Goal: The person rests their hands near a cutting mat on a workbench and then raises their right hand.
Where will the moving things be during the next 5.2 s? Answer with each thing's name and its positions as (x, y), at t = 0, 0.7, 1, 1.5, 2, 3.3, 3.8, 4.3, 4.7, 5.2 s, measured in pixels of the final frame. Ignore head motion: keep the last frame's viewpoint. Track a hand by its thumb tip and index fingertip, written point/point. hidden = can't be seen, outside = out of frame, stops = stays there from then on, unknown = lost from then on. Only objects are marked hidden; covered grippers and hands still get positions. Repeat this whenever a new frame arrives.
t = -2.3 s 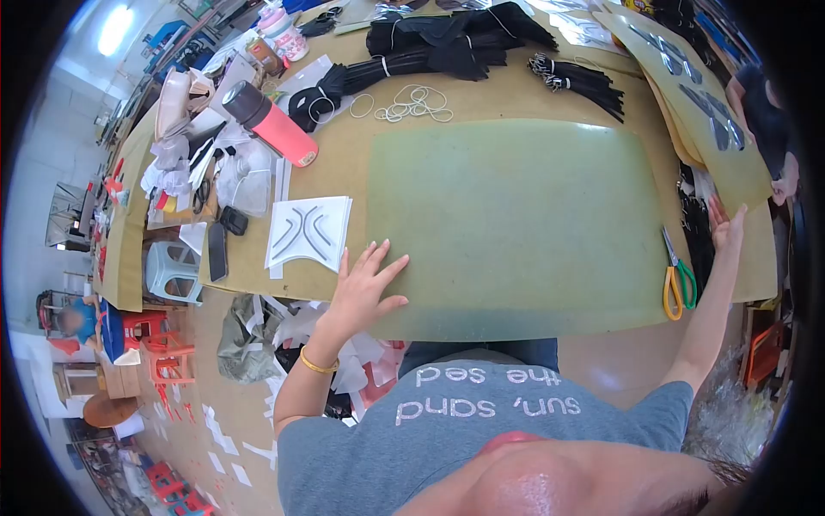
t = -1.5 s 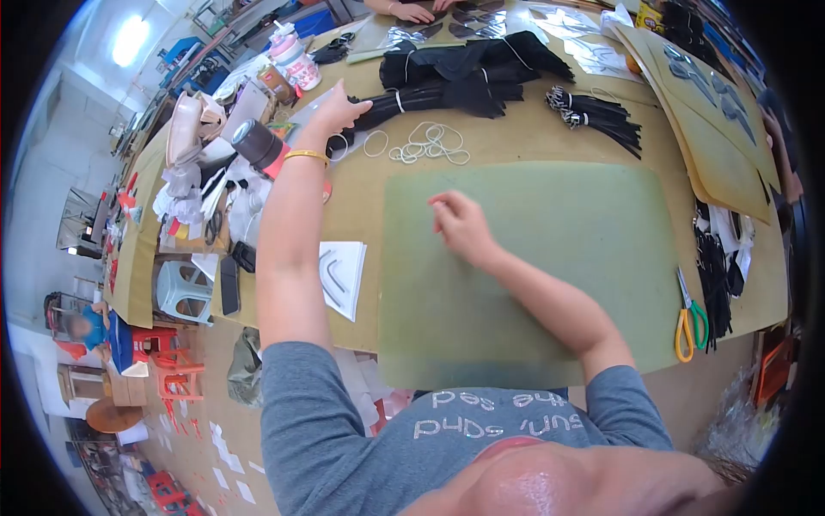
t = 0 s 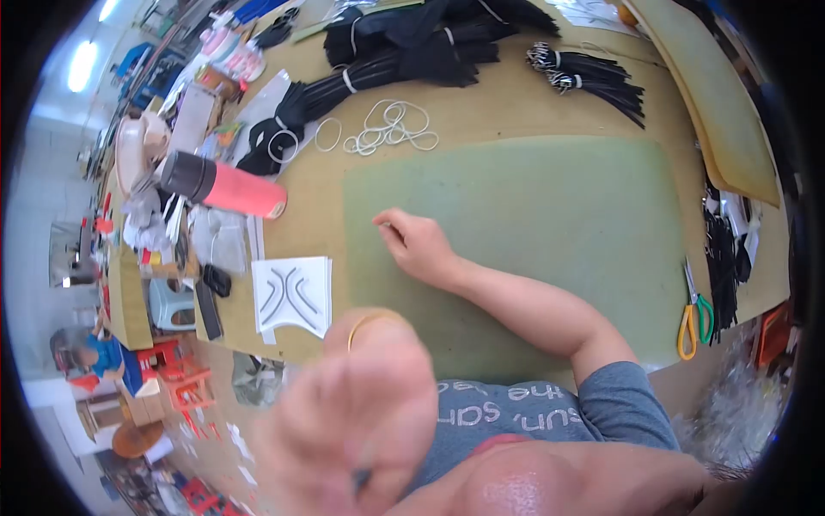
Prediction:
banded bundle of black fabric pieces: (291, 108) (291, 108) (291, 104) (229, 63) (318, 106) (398, 187) (403, 197) (406, 183) (405, 187) (410, 168)
banded bundle of black fabric pieces: (266, 144) (266, 144) (266, 144) (266, 144) (266, 144) (266, 144) (266, 144) (279, 132) (274, 119) (282, 76)
left hand: (415, 473)/(418, 479) (355, 113)/(346, 92) (282, 123)/(276, 106) (232, 69)/(224, 70) (276, 108)/(332, 98) (398, 224)/(369, 195) (292, 272)/(296, 255) (288, 147)/(283, 129) (274, 129)/(266, 117) (250, 98)/(262, 83)
right hand: (383, 229)/(380, 221) (383, 229)/(380, 224) (384, 229)/(380, 223) (383, 228)/(379, 223) (384, 222)/(380, 217) (401, 205)/(414, 137) (418, 185)/(415, 167) (431, 168)/(429, 154) (429, 170)/(426, 157) (437, 159)/(435, 145)

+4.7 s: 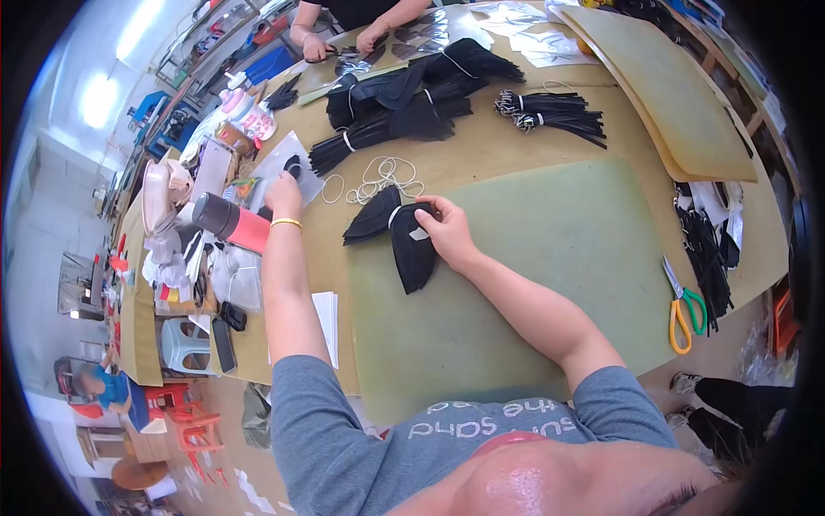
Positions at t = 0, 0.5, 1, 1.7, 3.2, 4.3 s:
banded bundle of black fabric pieces: (397, 228) (402, 212) (412, 223) (305, 142) (300, 145) hidden
banded bundle of black fabric pieces: (286, 174) (294, 136) (358, 184) (299, 137) (294, 143) hidden
left hand: (286, 183)/(279, 173) (268, 154)/(277, 142) (348, 180)/(352, 175) (297, 145)/(277, 161) (417, 101)/(401, 99) (309, 158)/(321, 152)
right hand: (415, 212)/(413, 201) (422, 202)/(420, 191) (423, 191)/(415, 180) (401, 223)/(396, 213) (400, 225)/(396, 218) (405, 309)/(400, 298)

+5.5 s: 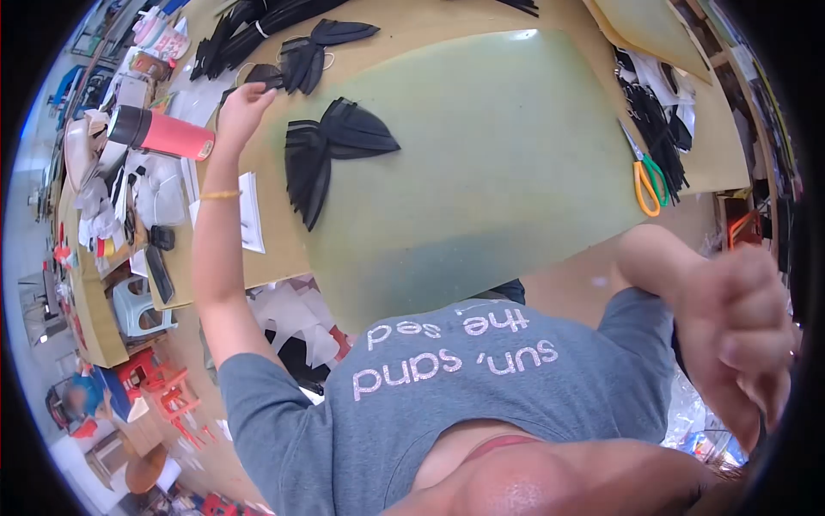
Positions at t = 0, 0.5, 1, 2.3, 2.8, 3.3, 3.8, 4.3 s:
black mesh butterfly-shaped piece: (316, 46) (322, 50) (408, 12) (500, 61) stops
black mesh butterfly-shaped piece: (259, 79) (419, 213) stops
black mesh butterfly-shaped piece: (325, 142) (325, 142) (325, 142) (358, 228) (415, 233) (396, 252) stops
black mesh butterfly-shaped piece: (325, 142) (325, 142) (325, 142) (325, 142) (354, 89) (511, 59) (325, 103) (331, 107)
black mesh butterfly-shaped piece: (325, 142) (325, 142) (325, 142) (325, 142) (358, 96) (524, 62) (355, 97) (404, 154)
stack of white sheets with curved patterns: (247, 213) (247, 213) (247, 213) (247, 213) (247, 213) (235, 215) (242, 211) (226, 214)
left hand: (272, 90)/(262, 88) (315, 53)/(306, 44) (384, 17)/(378, 4) (378, 279)/(378, 257) (400, 279)/(405, 262) (191, 220)/(186, 216) (206, 220)/(194, 217) (181, 223)/(178, 222)

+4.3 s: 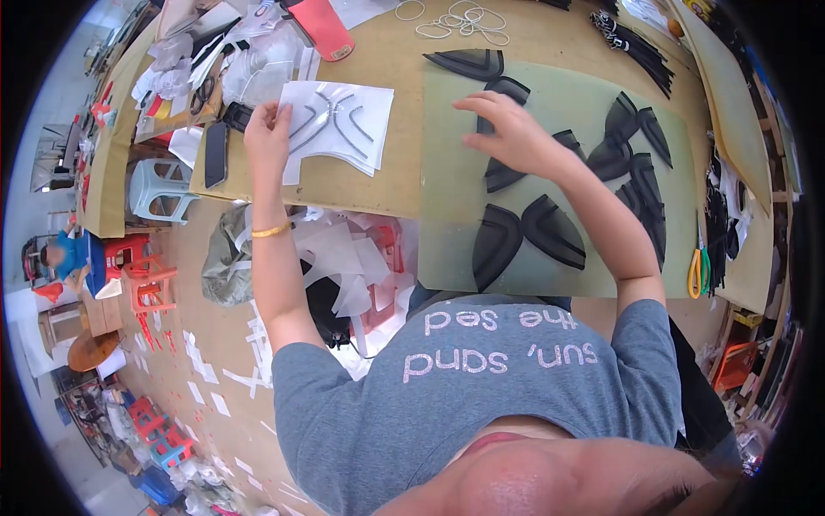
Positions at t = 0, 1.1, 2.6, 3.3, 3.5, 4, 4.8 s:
stack of white sheets with curved patterns: (335, 123) (360, 150) (285, 124) (305, 146) (306, 146) (325, 148) (338, 164)
yellow and green scissors: (697, 261) (697, 261) (699, 257) (484, 246) (439, 237) (420, 229) (400, 225)
left hand: (290, 106)/(283, 104) (344, 179)/(327, 151) (290, 171)/(283, 158) (298, 147)/(302, 136) (301, 150)/(305, 138) (322, 151)/(325, 141) (334, 171)/(335, 167)
right hand: (464, 140)/(459, 105) (401, 135)/(394, 118) (696, 256)/(700, 265) (481, 275)/(473, 255) (428, 252)/(446, 262) (403, 240)/(417, 250) (391, 221)/(403, 252)

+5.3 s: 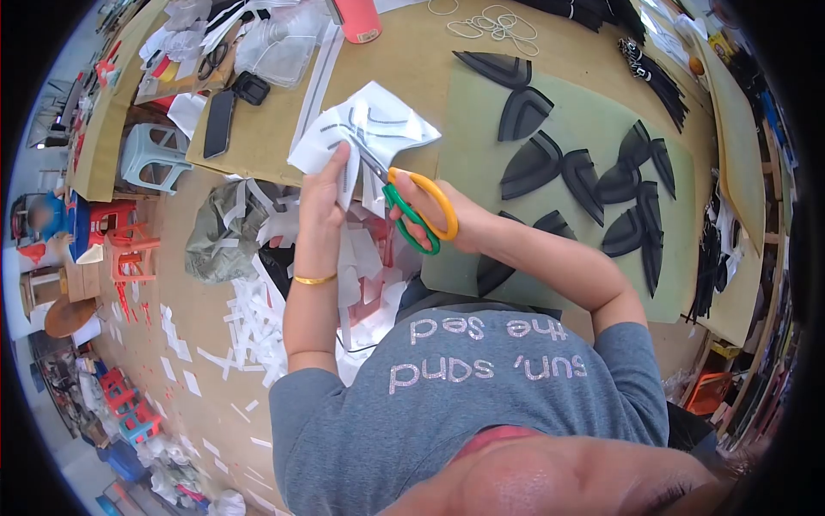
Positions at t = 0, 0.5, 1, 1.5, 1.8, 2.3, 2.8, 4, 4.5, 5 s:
black mesh butterfly-shaped piece: (516, 89) (516, 89) (516, 89) (516, 89) (516, 89) (516, 89) (516, 89) (516, 89) (514, 86) (527, 106)
black mesh butterfly-shaped piece: (559, 169) (559, 169) (559, 169) (559, 169) (559, 169) (559, 169) (559, 169) (559, 169) (553, 174) (530, 191)
stack of white sheets with curved patterns: (365, 133) (367, 120) (354, 120) (357, 117) (357, 117) (343, 114) (342, 112) (376, 121) stops
yellow and green scissors: (401, 188) (395, 159) (375, 163) (377, 158) (385, 146) (371, 145) (379, 132) (660, 133) (681, 151) (681, 151)
left hand: (343, 144)/(342, 140) (336, 111)/(333, 108) (326, 116)/(324, 111) (328, 119)/(326, 112) (328, 113)/(328, 114) (317, 116)/(320, 109) (319, 116)/(325, 102) (280, 123)/(245, 80) (527, 191)/(549, 173) (400, 103)/(398, 73)
right hand: (393, 168)/(397, 218) (403, 121)/(377, 196) (376, 129)/(362, 195) (367, 134)/(368, 179) (381, 116)/(375, 175) (367, 114)/(365, 179) (357, 122)/(380, 155) (652, 142)/(664, 142) (514, 113)/(541, 96) (566, 120)/(552, 96)

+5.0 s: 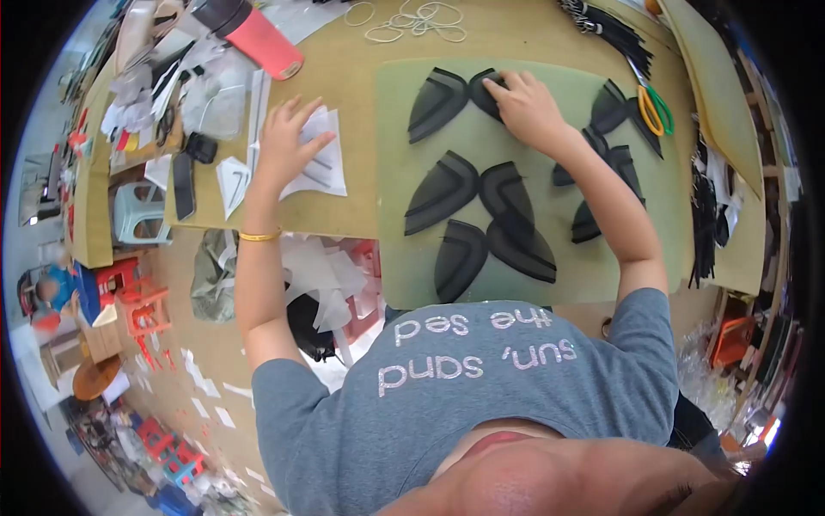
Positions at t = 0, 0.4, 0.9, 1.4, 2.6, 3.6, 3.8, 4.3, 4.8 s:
black mesh butterfly-shaped piece: (464, 97) (468, 94) (499, 116) (573, 183) (474, 90) stops
clear transfer film with curved patterns: (313, 157) (317, 135) (429, 125) (509, 170) (562, 76) (491, 88) (490, 92) (492, 98) (490, 101)
left hand: (328, 134)/(319, 104) (311, 101)/(305, 100) (427, 59)/(431, 47) (493, 71)/(514, 85) (446, 106)/(452, 75) (455, 92)/(443, 85) (456, 94)/(440, 89) (455, 103)/(447, 102) (453, 104)/(448, 104)
right hand: (507, 102)/(487, 80) (506, 102)/(496, 80) (468, 77)/(457, 68) (546, 108)/(548, 93) (582, 8)/outside (532, 73)/(526, 37) (523, 75)/(520, 39) (521, 83)/(515, 44) (518, 86)/(510, 61)

